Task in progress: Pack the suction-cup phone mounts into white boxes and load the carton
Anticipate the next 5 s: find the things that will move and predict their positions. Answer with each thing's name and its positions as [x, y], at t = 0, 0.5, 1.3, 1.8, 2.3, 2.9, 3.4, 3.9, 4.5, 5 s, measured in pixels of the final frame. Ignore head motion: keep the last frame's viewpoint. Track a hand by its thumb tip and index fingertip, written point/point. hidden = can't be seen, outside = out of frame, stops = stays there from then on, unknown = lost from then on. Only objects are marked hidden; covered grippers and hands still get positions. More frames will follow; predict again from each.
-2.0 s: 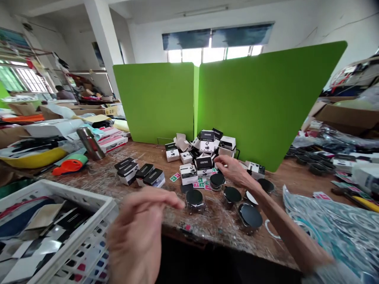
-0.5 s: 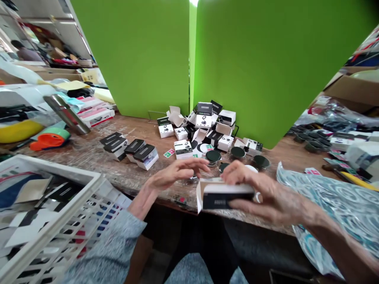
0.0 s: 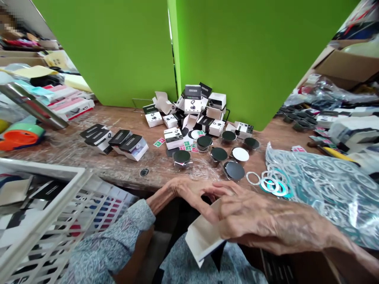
black-and-white product box: [206, 233] [214, 185] [194, 182] [193, 181] [202, 180] [209, 167] [207, 176] [205, 174] [207, 177] [206, 182]
bagged black suction-cup mount: [235, 170] [235, 170] [233, 169] [226, 172] [229, 173] [208, 168] [207, 175] [206, 174] [208, 176] hidden
right hand: [235, 239]/[229, 253] [223, 193]/[229, 156] [239, 170]/[242, 166] [224, 171]/[231, 169] [229, 181]/[242, 167] [211, 177]/[206, 165] [225, 175]/[222, 161] [216, 164]/[210, 164] [224, 172]/[216, 162] [216, 184]/[209, 172]

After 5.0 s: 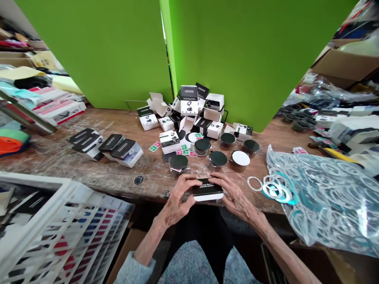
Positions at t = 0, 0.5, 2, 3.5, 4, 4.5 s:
black-and-white product box: [207, 190] [204, 189] [139, 158] stops
black-and-white product box: [170, 142] [170, 142] [156, 142] hidden [205, 197] [209, 190]
bagged black suction-cup mount: [240, 159] [240, 159] [240, 159] [239, 161] [258, 172] [245, 193]
left hand: [196, 195]/[202, 185] [198, 196]/[205, 187] [156, 145]/[152, 144] unknown
right hand: [218, 194]/[209, 181] [218, 194]/[209, 181] [159, 168]/[168, 134] [238, 162]/[242, 152] [251, 172]/[262, 165] [243, 198]/[248, 181]

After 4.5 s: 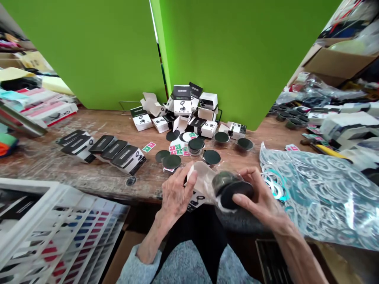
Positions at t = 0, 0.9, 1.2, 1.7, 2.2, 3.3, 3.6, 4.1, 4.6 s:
black-and-white product box: [199, 189] [204, 194] [206, 188] [207, 188] [203, 175] [203, 189] [201, 184] [201, 184] [188, 184]
bagged black suction-cup mount: [232, 192] [222, 174] [230, 176] [218, 176] [203, 172] hidden hidden hidden hidden
left hand: [194, 173]/[194, 163] [203, 170]/[206, 163] [202, 169]/[204, 162] [203, 166]/[207, 162] [189, 170]/[195, 164] [197, 202]/[196, 178] [191, 190]/[198, 182] [193, 197]/[198, 185] [175, 193]/[177, 183]
right hand: [229, 196]/[235, 179] [221, 181]/[232, 163] [229, 180]/[236, 162] [219, 183]/[221, 162] [209, 181]/[204, 167] [210, 196]/[207, 180] [212, 190]/[204, 178] [214, 195]/[203, 182] [214, 188]/[206, 173]

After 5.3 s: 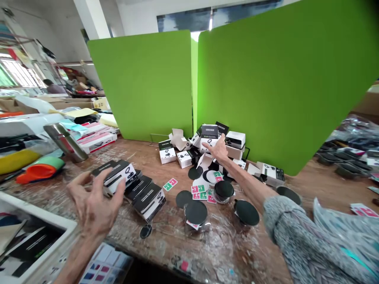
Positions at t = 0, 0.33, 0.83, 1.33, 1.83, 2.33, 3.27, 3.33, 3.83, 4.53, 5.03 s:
black-and-white product box: [209, 140] [215, 138] outside outside outside [191, 283] [238, 241] [238, 242] [244, 252] [241, 258] [240, 257]
bagged black suction-cup mount: [246, 214] [246, 214] [246, 214] [246, 214] [246, 212] [236, 227] [243, 255] [243, 254] [246, 258] hidden hidden
left hand: [128, 180]/[112, 168] [163, 185]/[160, 176] [210, 234]/[220, 238] outside/[199, 254] [180, 271]/[177, 247] [177, 265]/[176, 246] [221, 236]/[225, 222] [220, 237]/[223, 222] [234, 269]/[232, 247] [231, 273]/[235, 251] [228, 274]/[239, 259]
right hand: [204, 144]/[222, 134] [206, 146]/[226, 133] outside/[212, 239] outside/[233, 262] [245, 213]/[245, 199] [238, 231]/[242, 215] [248, 268]/[238, 242] [250, 271]/[239, 247] [271, 267]/[265, 238] [259, 278]/[249, 255] [261, 280]/[248, 254]

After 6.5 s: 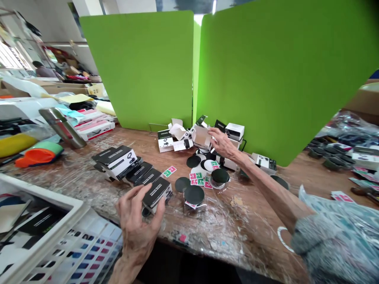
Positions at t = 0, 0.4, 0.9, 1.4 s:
black-and-white product box: [203, 137] [214, 184] [173, 251] [162, 252]
left hand: [163, 199]/[152, 186] [209, 187]/[199, 167] [167, 250]/[162, 223] [148, 247]/[148, 224]
right hand: [212, 140]/[205, 137] [244, 180]/[232, 178] [193, 251]/[200, 220] [196, 227]/[194, 213]

